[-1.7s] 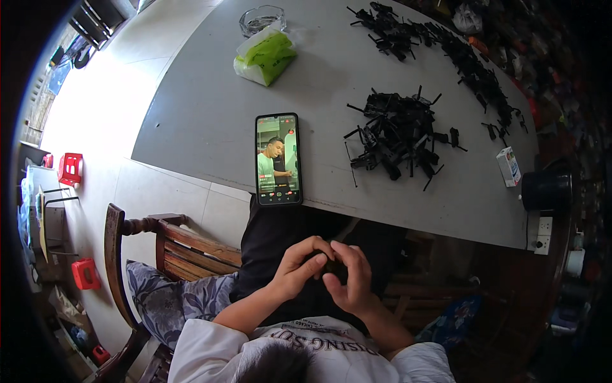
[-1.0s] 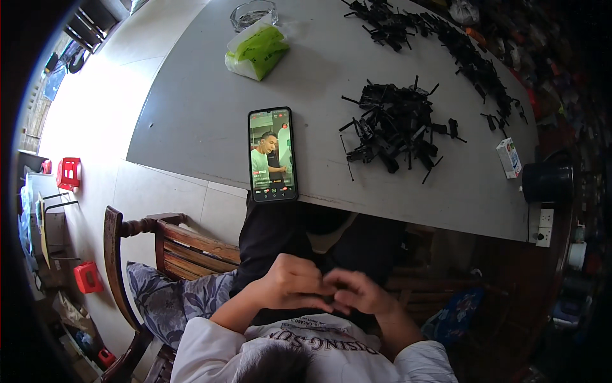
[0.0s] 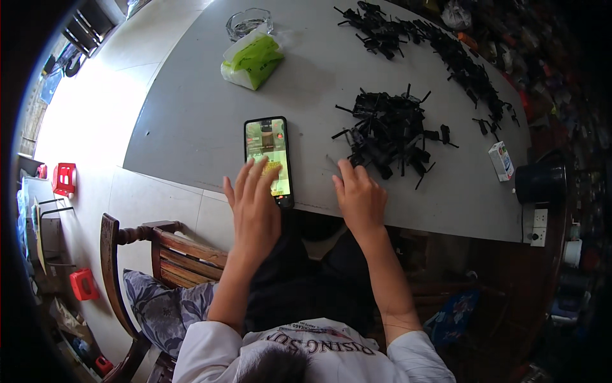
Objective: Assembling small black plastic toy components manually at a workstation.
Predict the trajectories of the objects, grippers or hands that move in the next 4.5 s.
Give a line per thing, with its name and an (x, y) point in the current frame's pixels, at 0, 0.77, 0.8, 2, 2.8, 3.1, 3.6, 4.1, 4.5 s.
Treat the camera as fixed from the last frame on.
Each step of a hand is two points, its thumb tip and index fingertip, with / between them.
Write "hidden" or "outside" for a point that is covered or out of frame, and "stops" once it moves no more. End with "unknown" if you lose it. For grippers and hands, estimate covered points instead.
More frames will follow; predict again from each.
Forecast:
black plastic toy part: (350, 165) (327, 249) (327, 250) (323, 316) hidden hidden hidden hidden hidden
black plastic toy part: hidden hidden hidden hidden hidden (391, 162) (329, 262) (328, 267) (329, 280)
left hand: (264, 203)/(276, 169) (332, 262)/(336, 252) (330, 259)/(335, 251) (318, 325)/(319, 311) (312, 285)/(312, 275) (306, 262)/(308, 263) (326, 277)/(325, 260) (330, 272)/(332, 267) (330, 285)/(336, 267)
right hand: (337, 178)/(345, 162) (332, 257)/(335, 229) (330, 257)/(335, 229) (327, 324)/(319, 320) (371, 156)/(372, 137) (382, 156)/(378, 149) (349, 272)/(334, 261) (326, 269)/(334, 266) (337, 278)/(338, 269)

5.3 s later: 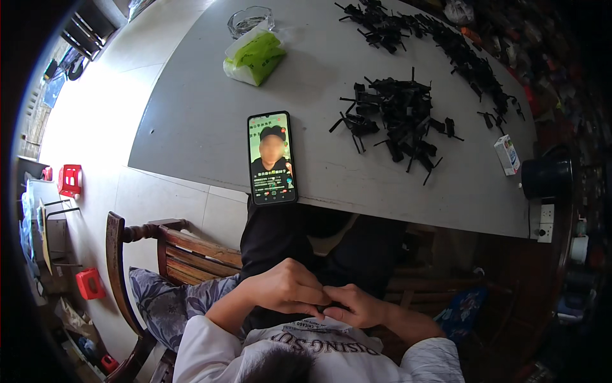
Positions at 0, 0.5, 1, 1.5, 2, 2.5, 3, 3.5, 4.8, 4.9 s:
black plastic toy part: hidden hidden (385, 121) (333, 250) (339, 256) (344, 253) (355, 259) (348, 253) hidden hidden
left hand: (320, 317)/(325, 302) (311, 263)/(308, 271) (297, 219)/(305, 204) (329, 262)/(323, 247) (342, 274)/(334, 259) (341, 263)/(339, 249) (340, 267)/(344, 251) (340, 261)/(344, 256) (340, 265)/(341, 227) (339, 270)/(339, 234)
right hand: (323, 312)/(323, 306) (351, 135)/(357, 123) (375, 121)/(376, 109) (346, 242)/(339, 242) (339, 265)/(348, 257) (353, 248)/(356, 247) (361, 261)/(362, 245) (356, 246)/(355, 240) (340, 258)/(340, 254) (347, 263)/(343, 258)

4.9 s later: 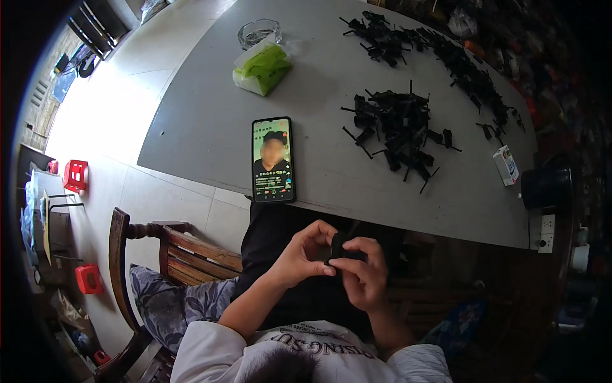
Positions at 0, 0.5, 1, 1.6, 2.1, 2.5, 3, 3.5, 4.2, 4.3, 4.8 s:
black plastic toy part: (338, 246) (343, 258) (333, 263) (358, 262) (343, 264) hidden hidden hidden hidden hidden hidden
black plastic toy part: (363, 137) (363, 137) (363, 137) (363, 137) (363, 137) (363, 137) (331, 163) (334, 249) (343, 251) (344, 253) (345, 259)
left hand: (334, 271)/(336, 237) (345, 271)/(343, 254) (334, 268)/(334, 259) (348, 280)/(349, 257) (340, 273)/(344, 253) (332, 264)/(337, 257) (309, 246)/(305, 251) (333, 254)/(335, 245) (332, 258)/(328, 224) (327, 251)/(316, 219) (340, 275)/(333, 260)
right hand: (343, 265)/(339, 260) (345, 264)/(345, 254) (334, 268)/(335, 258) (368, 255)/(357, 250) (349, 261)/(354, 247) (349, 224)/(350, 218) (332, 176)/(330, 172) (339, 248)/(341, 231) (354, 243)/(353, 248) (360, 246)/(355, 251) (348, 258)/(348, 255)

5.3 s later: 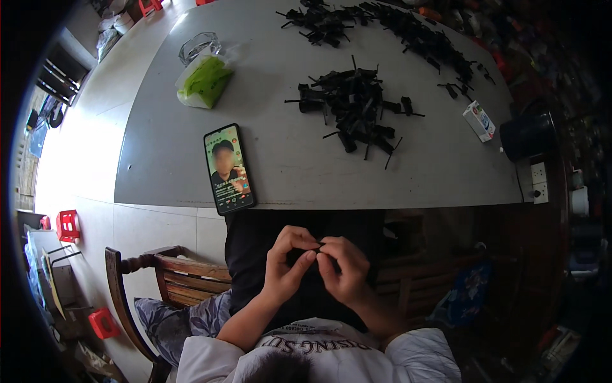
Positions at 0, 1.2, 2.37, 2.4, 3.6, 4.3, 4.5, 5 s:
black plastic toy part: (385, 146) (390, 171) (320, 247) (322, 246) (321, 261) hidden hidden hidden
black plastic toy part: hidden (364, 137) (364, 137) (364, 137) (364, 137) (366, 154) (381, 168) (328, 241)
black plastic toy part: (385, 132) (385, 132) (385, 132) (385, 132) (385, 132) (399, 155) (409, 169) (403, 168)
left hand: (317, 256)/(313, 247) (317, 251)/(320, 232) (319, 258)/(317, 230) (320, 259)/(318, 230) (319, 263)/(316, 260) (313, 253)/(315, 232) (324, 252)/(328, 233) (323, 248)/(324, 228)
right hand: (319, 254)/(324, 249) (387, 182)/(396, 175) (315, 252)/(328, 252) (316, 251)/(328, 251) (324, 263)/(321, 254) (372, 159)/(380, 153) (377, 176)/(386, 172) (349, 230)/(336, 203)

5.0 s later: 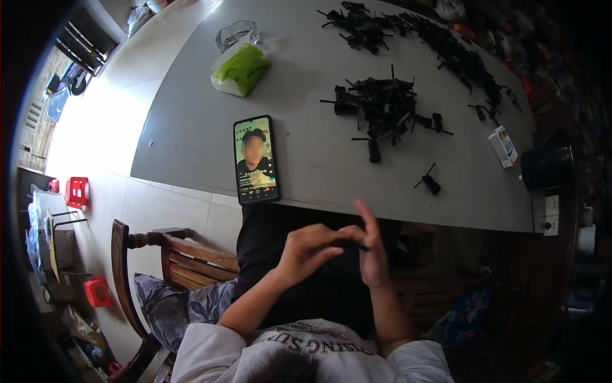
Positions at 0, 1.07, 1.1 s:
black plastic toy part: (348, 245) (332, 247) (333, 247)
left hand: (340, 251)/(344, 232) (324, 261)/(313, 254) (324, 261)/(313, 252)
right hand: (369, 237)/(359, 209) (344, 246)/(332, 240) (344, 247)/(331, 241)

